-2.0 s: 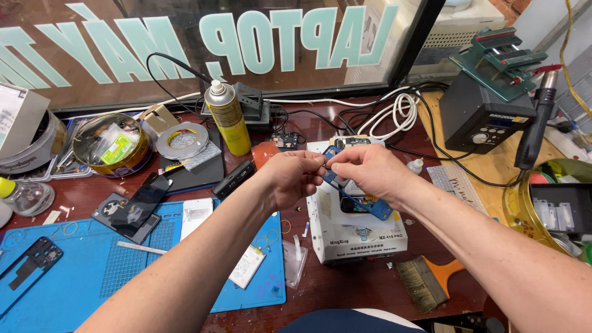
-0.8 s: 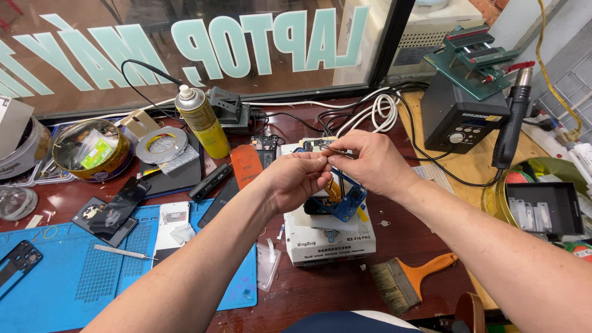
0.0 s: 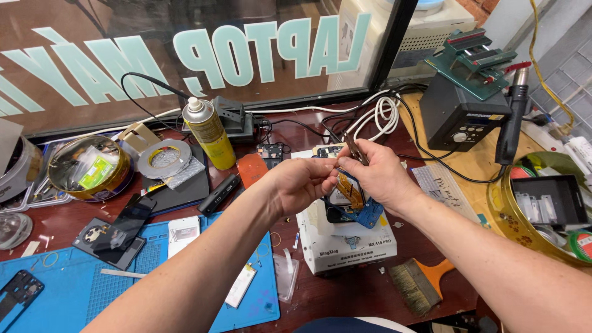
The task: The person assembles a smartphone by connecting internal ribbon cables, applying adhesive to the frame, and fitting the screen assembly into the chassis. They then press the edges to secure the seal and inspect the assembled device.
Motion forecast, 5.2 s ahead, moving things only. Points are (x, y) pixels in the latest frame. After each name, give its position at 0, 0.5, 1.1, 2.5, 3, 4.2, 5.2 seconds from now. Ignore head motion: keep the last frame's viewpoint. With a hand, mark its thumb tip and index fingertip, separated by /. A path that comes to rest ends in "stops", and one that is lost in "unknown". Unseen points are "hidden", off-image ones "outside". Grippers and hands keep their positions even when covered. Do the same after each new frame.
metal tweezers: (355, 151) (349, 148) (358, 141) (344, 157) (344, 156) (343, 157) (339, 159)
left hand: (331, 164)/(341, 161) (335, 156)/(338, 165) (327, 151)/(332, 157) (328, 161)/(327, 158) stops
right hand: (341, 160)/(338, 159) (340, 157)/(342, 158) (342, 148)/(341, 150) (338, 164)/(342, 163) stops

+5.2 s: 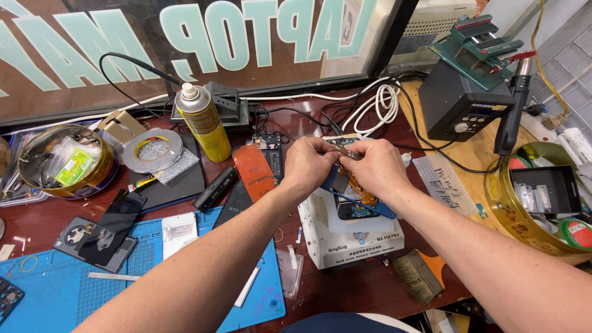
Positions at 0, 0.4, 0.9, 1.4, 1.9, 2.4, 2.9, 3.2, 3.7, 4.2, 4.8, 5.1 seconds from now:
metal tweezers: (346, 152) (352, 146) (348, 146) (349, 147) (350, 148) (360, 119) (340, 120) (335, 108) (320, 123) hidden hidden hidden
left hand: (335, 153)/(333, 154) (338, 154)/(335, 155) (337, 153)/(333, 156) (337, 154)/(332, 155) (334, 152)/(331, 151) (318, 133)/(324, 131) (316, 131)/(314, 123) (308, 138)/(305, 125) (311, 147)/(307, 143) (290, 130)/(295, 121) (298, 140)/(294, 131) (300, 144)/(299, 134)
right hand: (341, 159)/(343, 154) (345, 154)/(345, 158) (343, 159)/(346, 156) (346, 159)/(348, 157) (346, 160)/(347, 156) (343, 132)/(340, 130) (326, 134)/(319, 129) (316, 132)/(312, 115) (310, 139)/(306, 127) (325, 128)/(313, 125) (319, 144)/(310, 138) (318, 146)/(309, 143)

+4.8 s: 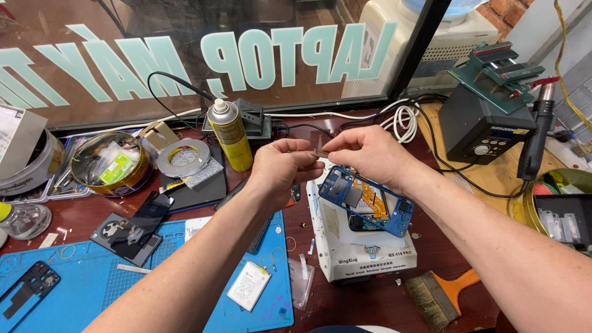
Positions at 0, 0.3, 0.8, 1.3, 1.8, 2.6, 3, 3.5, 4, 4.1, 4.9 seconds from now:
metal tweezers: hidden hidden hidden hidden (334, 143) (356, 129) (364, 163) (357, 166) (356, 166) (356, 166) (351, 167)
small clear film strip: (319, 146) (320, 146) (321, 163) (319, 167) (316, 146) hidden hidden hidden hidden hidden hidden
left hand: (313, 154)/(310, 145) (315, 157)/(315, 148) (313, 159)/(317, 166) (314, 163)/(318, 168) (297, 146)/(301, 151) (316, 147)/(317, 140) (314, 173)/(312, 154) (342, 168)/(338, 167) stops
right hand: (332, 157)/(325, 152) (331, 159)/(324, 156) (331, 169)/(324, 168) (332, 173)/(324, 172) (317, 155)/(321, 154) (343, 141)/(343, 145) (357, 166)/(361, 165) (352, 171)/(356, 172) stops

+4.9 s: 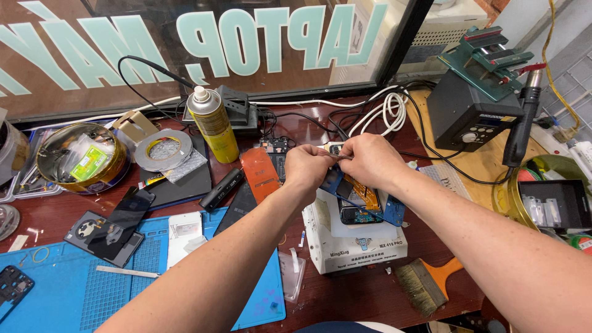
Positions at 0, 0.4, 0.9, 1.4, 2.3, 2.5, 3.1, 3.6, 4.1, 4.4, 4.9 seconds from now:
blue phone mid-frame: (362, 195) (363, 195) (366, 192) (372, 191) (378, 196) (377, 190) (374, 193) (364, 189) (363, 187) (325, 208) (326, 206)
metal tweezers: (340, 157) (345, 157) (345, 136) (346, 134) (347, 134) (345, 133) (349, 133) (350, 135) (347, 132) (393, 152) hidden
left hand: (333, 158)/(329, 158) (334, 161)/(329, 159) (337, 156)/(330, 153) (341, 150)/(334, 147) (350, 151)/(343, 146) (345, 143)/(343, 142) (344, 148)/(342, 143) (338, 146)/(334, 141) (336, 145)/(333, 140) (310, 164)/(310, 156) (311, 164)/(311, 160)
right hand: (344, 164)/(344, 160) (343, 165)/(345, 160) (348, 153)/(349, 157) (354, 150)/(355, 157) (356, 153)/(362, 159) (355, 150)/(356, 155) (354, 150)/(351, 156) (355, 156)/(350, 157) (356, 143)/(360, 156) (399, 158)/(395, 164) (394, 168)/(396, 169)

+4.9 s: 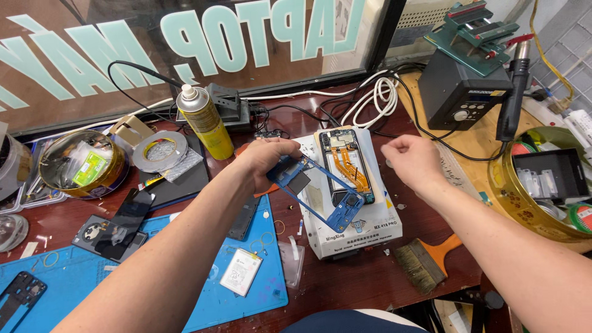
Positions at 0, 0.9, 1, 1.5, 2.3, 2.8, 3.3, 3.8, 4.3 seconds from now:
blue phone mid-frame: (315, 191) (313, 192) (309, 191) (301, 186) (308, 188) (313, 186) (313, 186) (317, 185) (341, 167)
left hand: (300, 152)/(300, 148) (300, 149)/(303, 146) (295, 151)/(299, 147) (283, 145)/(286, 141) (287, 151)/(291, 148) (294, 147)/(297, 146) (295, 147)/(299, 145) (298, 146)/(301, 145) (321, 120)/(322, 120)
right hand: (384, 150)/(386, 152) (384, 158)/(390, 152) (372, 162)/(384, 159) (382, 152)/(385, 152) (376, 153)/(370, 145) (377, 154)/(377, 147) (370, 162)/(367, 155) (387, 154)/(386, 157) (356, 144)/(347, 143)

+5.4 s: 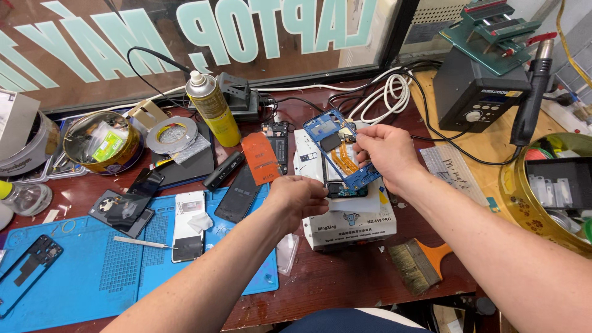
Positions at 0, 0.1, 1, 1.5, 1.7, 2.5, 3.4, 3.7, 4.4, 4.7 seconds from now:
blue phone mid-frame: (342, 150) (342, 150) (314, 143) (244, 161) (247, 182) (262, 195) (249, 188) stops
yellow glue tube: (163, 162) (163, 162) (163, 162) (163, 162) (163, 162) (174, 158) (353, 128) (375, 136) (375, 132) (359, 165)
small white glue cap: hidden hidden hidden hidden hidden hidden (331, 151) (343, 148) (311, 136) (301, 184)
left hand: (324, 190)/(322, 190) (324, 190)/(321, 190) (302, 161)/(304, 157) (241, 172)/(242, 173) (239, 189)/(236, 190) (166, 158)/(171, 164) (332, 156)/(327, 153) (345, 147)/(341, 151) (306, 131)/(314, 154) (316, 174)/(317, 178)
right hand: (358, 137)/(354, 136) (358, 136)/(353, 136) (333, 127)/(329, 126) (264, 148)/(263, 147) (267, 177)/(269, 177) (279, 186)/(282, 183) (358, 129)/(351, 131) (364, 128)/(354, 134) (360, 128)/(353, 129) (347, 164)/(348, 163)

